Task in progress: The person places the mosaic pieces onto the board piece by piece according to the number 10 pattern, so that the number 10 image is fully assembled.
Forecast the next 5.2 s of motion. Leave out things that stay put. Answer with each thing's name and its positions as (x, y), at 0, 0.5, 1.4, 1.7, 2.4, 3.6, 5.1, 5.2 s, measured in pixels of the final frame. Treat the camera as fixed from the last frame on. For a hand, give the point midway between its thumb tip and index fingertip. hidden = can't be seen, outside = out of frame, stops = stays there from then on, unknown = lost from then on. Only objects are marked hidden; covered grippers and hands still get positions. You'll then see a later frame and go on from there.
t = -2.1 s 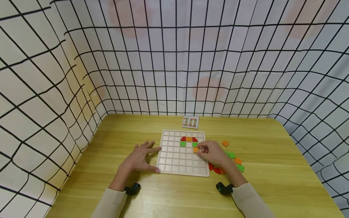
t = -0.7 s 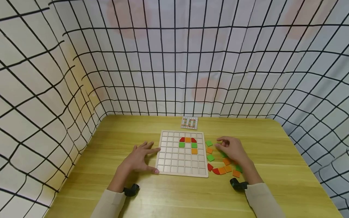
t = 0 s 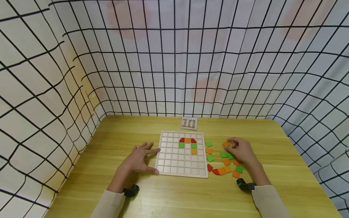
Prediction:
orange square tile: (226, 144) (226, 144) (215, 143) (207, 143) (186, 148) (181, 151) stops
right hand: (227, 144) (229, 145) (218, 144) (209, 144) (189, 149) (185, 151) (224, 150) (227, 150)

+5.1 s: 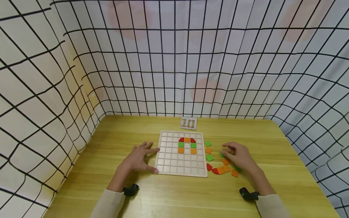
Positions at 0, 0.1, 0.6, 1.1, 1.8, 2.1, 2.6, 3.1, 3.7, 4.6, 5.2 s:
green square tile: hidden hidden (231, 156) (231, 153) (230, 153) (229, 151) (219, 151) (210, 152) (199, 155) (194, 157) (193, 157)
right hand: (223, 150) (226, 150) (233, 152) (232, 153) (233, 153) (231, 152) (222, 152) (212, 153) (202, 156) (196, 157) (198, 155)

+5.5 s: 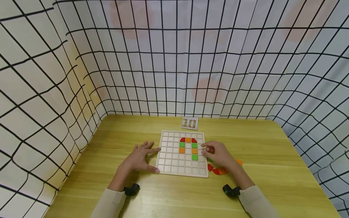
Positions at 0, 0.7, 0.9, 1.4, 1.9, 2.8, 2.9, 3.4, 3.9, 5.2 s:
green square tile: (209, 144) (211, 145) (211, 145) (212, 145) (212, 146) (210, 144) (208, 145) (194, 153) (185, 156) (182, 157)
right hand: (204, 150) (212, 146) (214, 145) (214, 145) (215, 146) (213, 145) (211, 146) (196, 153) (188, 157) (185, 156)

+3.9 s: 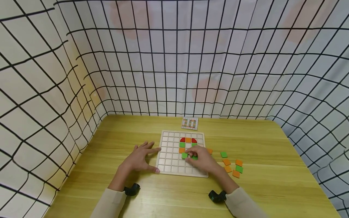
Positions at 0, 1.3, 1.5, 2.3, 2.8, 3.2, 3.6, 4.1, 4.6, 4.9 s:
red quarter-circle tile: (216, 172) (216, 172) (216, 172) (216, 172) (216, 169) (216, 168) (217, 166) (216, 164) (216, 163) (214, 161)
right hand: (188, 156) (185, 156) (187, 156) (209, 154) (214, 165) (217, 168) (218, 167) (217, 166) (217, 164) (214, 162)

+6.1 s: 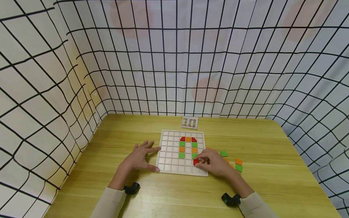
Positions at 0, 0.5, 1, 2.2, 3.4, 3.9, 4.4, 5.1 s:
orange square tile: (238, 162) (238, 162) (238, 162) hidden (244, 160) (244, 159) (235, 153) (196, 157)
right hand: (197, 163) (196, 162) (197, 162) (234, 156) (246, 159) (245, 159) (236, 154) (199, 158)

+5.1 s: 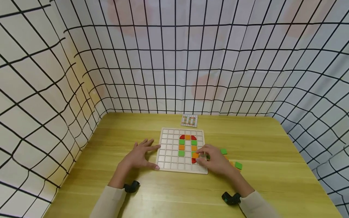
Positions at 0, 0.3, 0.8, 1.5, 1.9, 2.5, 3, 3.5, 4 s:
orange square tile: (195, 156) (188, 160) stops
right hand: (198, 156) (191, 160) (191, 161) (191, 160) (198, 155) (212, 161) (214, 164) (215, 165) (213, 160)

